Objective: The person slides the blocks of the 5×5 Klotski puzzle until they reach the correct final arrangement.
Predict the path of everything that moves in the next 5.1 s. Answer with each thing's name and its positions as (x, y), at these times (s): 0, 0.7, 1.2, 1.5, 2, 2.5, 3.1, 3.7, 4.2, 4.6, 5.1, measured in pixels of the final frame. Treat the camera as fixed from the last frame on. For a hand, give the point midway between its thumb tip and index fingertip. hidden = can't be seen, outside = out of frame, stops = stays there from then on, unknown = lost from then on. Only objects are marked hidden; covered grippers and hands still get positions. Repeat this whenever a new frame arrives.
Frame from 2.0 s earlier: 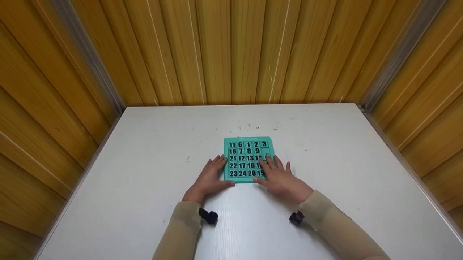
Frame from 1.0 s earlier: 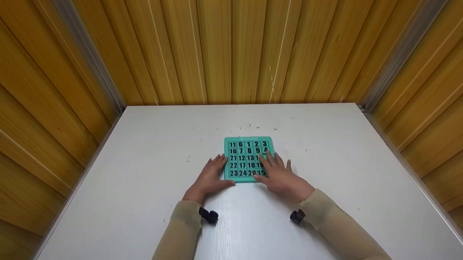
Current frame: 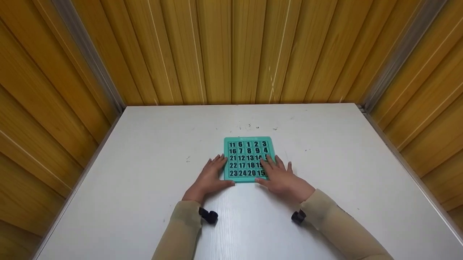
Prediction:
teal number tile 20: (252, 173) (252, 173) (252, 173) (252, 173) (252, 173) (252, 173) hidden hidden (261, 173) stops

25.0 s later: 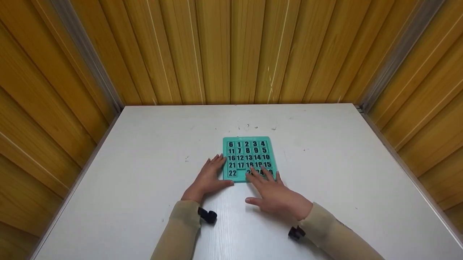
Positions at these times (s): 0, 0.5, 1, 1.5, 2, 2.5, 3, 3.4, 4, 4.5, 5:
right hand: (250, 189) (235, 186) unknown

